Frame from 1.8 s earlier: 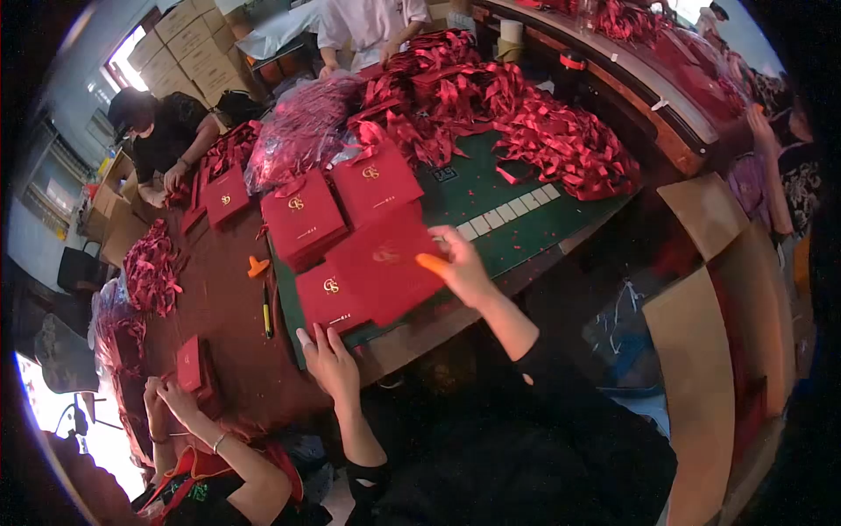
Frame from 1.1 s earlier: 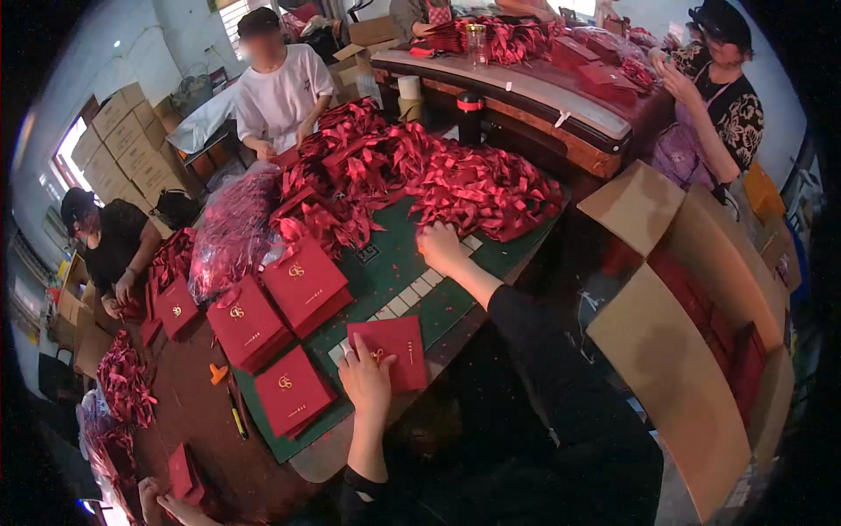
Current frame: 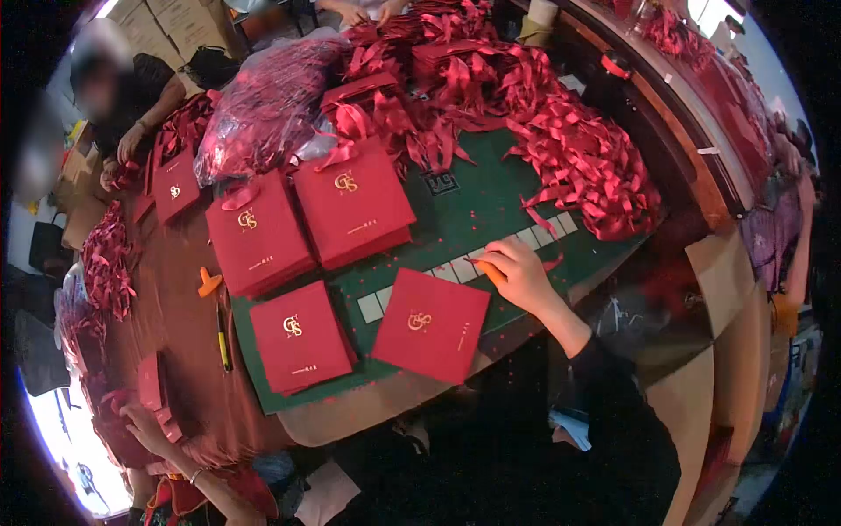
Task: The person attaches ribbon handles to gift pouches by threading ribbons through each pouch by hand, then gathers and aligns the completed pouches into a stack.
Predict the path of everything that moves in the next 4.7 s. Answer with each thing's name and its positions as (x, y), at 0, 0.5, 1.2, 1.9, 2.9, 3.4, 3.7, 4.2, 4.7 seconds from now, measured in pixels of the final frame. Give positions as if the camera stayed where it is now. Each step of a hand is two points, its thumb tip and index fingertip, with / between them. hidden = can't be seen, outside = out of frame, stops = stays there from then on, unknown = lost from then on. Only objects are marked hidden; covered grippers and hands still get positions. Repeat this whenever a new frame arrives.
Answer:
red gift pouch with gold logo: (431, 325) (431, 325) (437, 331) (437, 333) (439, 335) (442, 337) (447, 335) (451, 338) (450, 344)
red satin ribbon: (547, 239) (548, 243) (534, 285) (533, 293) (520, 301) (517, 300) (524, 301) (533, 302) (494, 315)
left hand: (407, 404)/(405, 401) (457, 397)/(455, 392) (398, 320)/(387, 303) (401, 321)/(403, 308) (402, 321)/(396, 301) (404, 324)/(397, 300) (400, 315)/(405, 302) (398, 318)/(393, 314) (357, 329)/(366, 326)
right hand: (487, 267)/(485, 260) (490, 263)/(487, 254) (436, 305)/(432, 298) (427, 313)/(429, 305) (411, 310)/(420, 306) (413, 305)/(417, 305) (413, 313)/(416, 309) (420, 328)/(421, 312) (422, 326)/(423, 317)

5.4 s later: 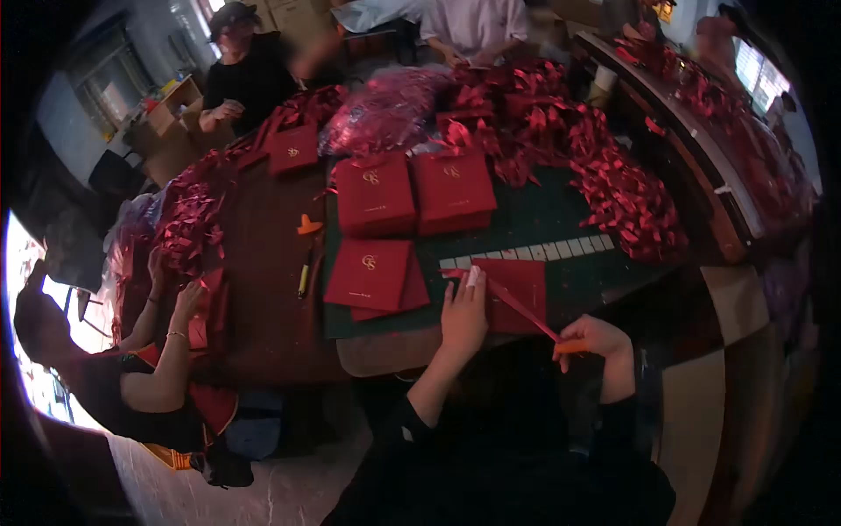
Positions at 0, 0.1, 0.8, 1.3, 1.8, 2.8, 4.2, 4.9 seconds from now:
red gift pouch with gold logo: (510, 296) (511, 297) (508, 296) (509, 294) (511, 294) (516, 287) (541, 274) (535, 284)
red satin ribbon: (513, 302) (521, 306) (509, 277) (518, 281) (517, 279) (495, 281) (481, 300) (507, 254)
left hand: (476, 303)/(480, 272) (477, 304)/(481, 271) (471, 306)/(469, 295) (470, 317)/(471, 307) (471, 315)/(470, 307) (475, 316)/(481, 305) (439, 313)/(442, 309) (478, 270)/(480, 239)
right hand: (559, 351)/(554, 358) (561, 348)/(554, 357) (507, 292)/(499, 292) (509, 299)/(511, 297) (492, 314)/(496, 311) (488, 324)/(489, 307) (571, 295)/(568, 279) (543, 226)/(544, 220)

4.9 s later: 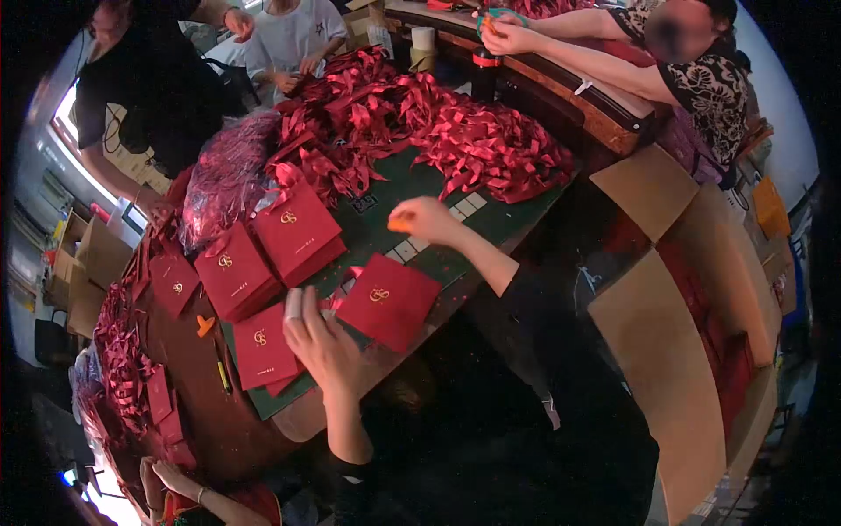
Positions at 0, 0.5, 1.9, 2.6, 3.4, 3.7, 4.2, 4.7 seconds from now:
red gift pouch with gold logo: (388, 301) (397, 302) (396, 332) (398, 334) (401, 336) (400, 335) (400, 345) (400, 343)
red satin ribbon: (344, 287) (331, 299) (316, 326) stops
red satin ribbon: hidden (462, 146) (458, 354) (459, 350) (454, 341) (450, 337) (439, 311) (439, 309)
left hand: (326, 315)/(309, 290) (382, 299)/(355, 280) (369, 307)/(364, 299) stops
right hand: (393, 225)/(393, 217) (451, 151)/(459, 149) (392, 289)/(388, 284) (385, 302)/(385, 300) (380, 299)/(382, 301) (381, 301)/(383, 302) stops

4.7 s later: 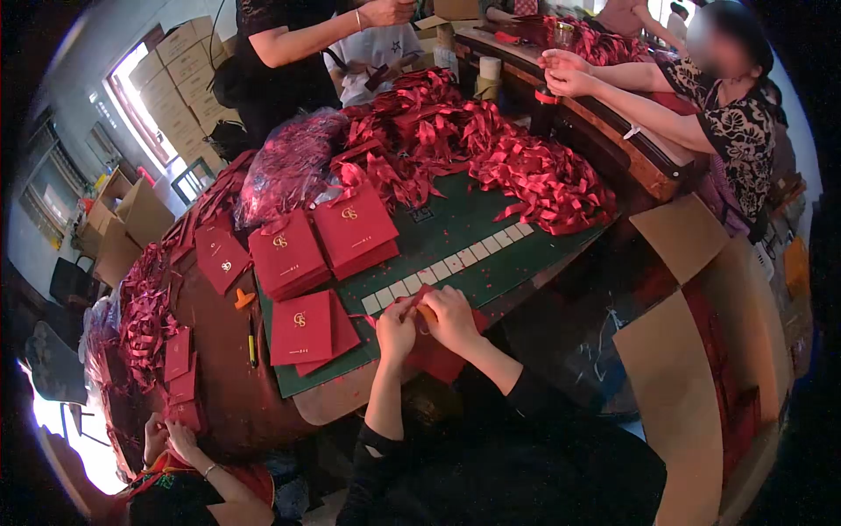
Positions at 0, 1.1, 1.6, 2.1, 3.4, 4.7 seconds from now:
red gift pouch with gold logo: (438, 345) (440, 347) (438, 345) (455, 323) (452, 313) (448, 315)
red satin ribbon: (478, 320) (483, 318) (478, 317) (446, 291) (437, 314) (414, 304)
left hand: (412, 309)/(411, 297) (412, 311)/(412, 300) (414, 309)/(415, 296) (414, 306)/(414, 298) (424, 321)/(410, 304) (420, 347)/(418, 341)
right hand: (427, 308)/(427, 304) (431, 314)/(431, 308) (429, 307)/(428, 298) (429, 301)/(431, 294) (470, 351)/(465, 361) (430, 338)/(438, 333)

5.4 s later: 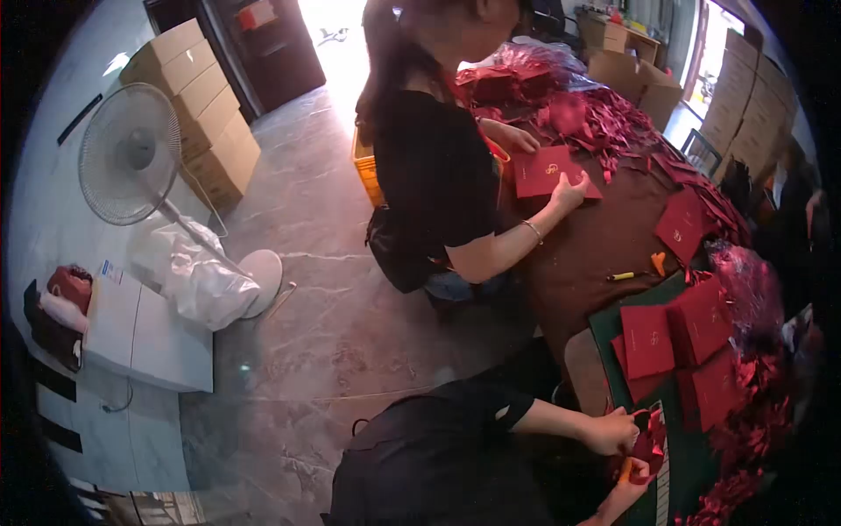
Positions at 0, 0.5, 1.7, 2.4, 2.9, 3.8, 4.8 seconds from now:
red gift pouch with gold logo: (648, 447) (643, 438) (644, 443) (652, 426) (653, 418) (654, 426) (698, 423)
red satin ribbon: (650, 434) (641, 425) (647, 438) (654, 420) (668, 413) (658, 416) (687, 432)
left hand: (615, 459)/(616, 457) (609, 456)/(606, 454) (615, 447)/(618, 446) (626, 416)/(633, 417) (627, 408)/(635, 406) (621, 418)/(636, 416) (696, 321)/(707, 314)
right hand: (626, 459)/(625, 463) (627, 454)/(627, 457) (628, 453)/(628, 452) (634, 431)/(639, 429) (645, 431)/(646, 427) (635, 424)/(635, 430) (690, 454)/(701, 450)

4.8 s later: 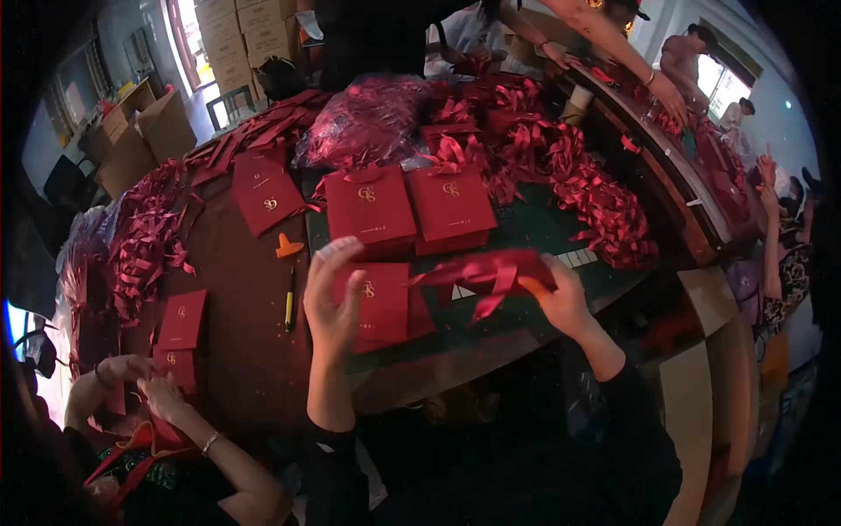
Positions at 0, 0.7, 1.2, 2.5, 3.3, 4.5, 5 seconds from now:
red gift pouch with gold logo: (493, 271) (448, 196) (443, 195) hidden (452, 197) stops
red satin ribbon: (497, 283) (446, 164) hidden hidden hidden hidden hidden
red gift pouch with gold logo: (376, 302) (373, 301) (379, 304) (376, 312) (427, 306) (462, 320) (462, 322)
flat red gift pouches: (419, 318) (419, 318) (419, 318) hidden (375, 294) (379, 301) (379, 301)
left hand: (360, 269)/(358, 250) (352, 278)/(337, 263) (357, 283)/(339, 274) (359, 362)/(336, 345) (437, 324)/(415, 280) (440, 285)/(440, 277) (442, 287)/(442, 277)
right hand: (526, 279)/(528, 263) (467, 187)/(476, 170) (471, 190)/(485, 171) (413, 353)/(399, 333) (533, 262)/(533, 252) (573, 236)/(566, 223) (516, 262)/(506, 254)

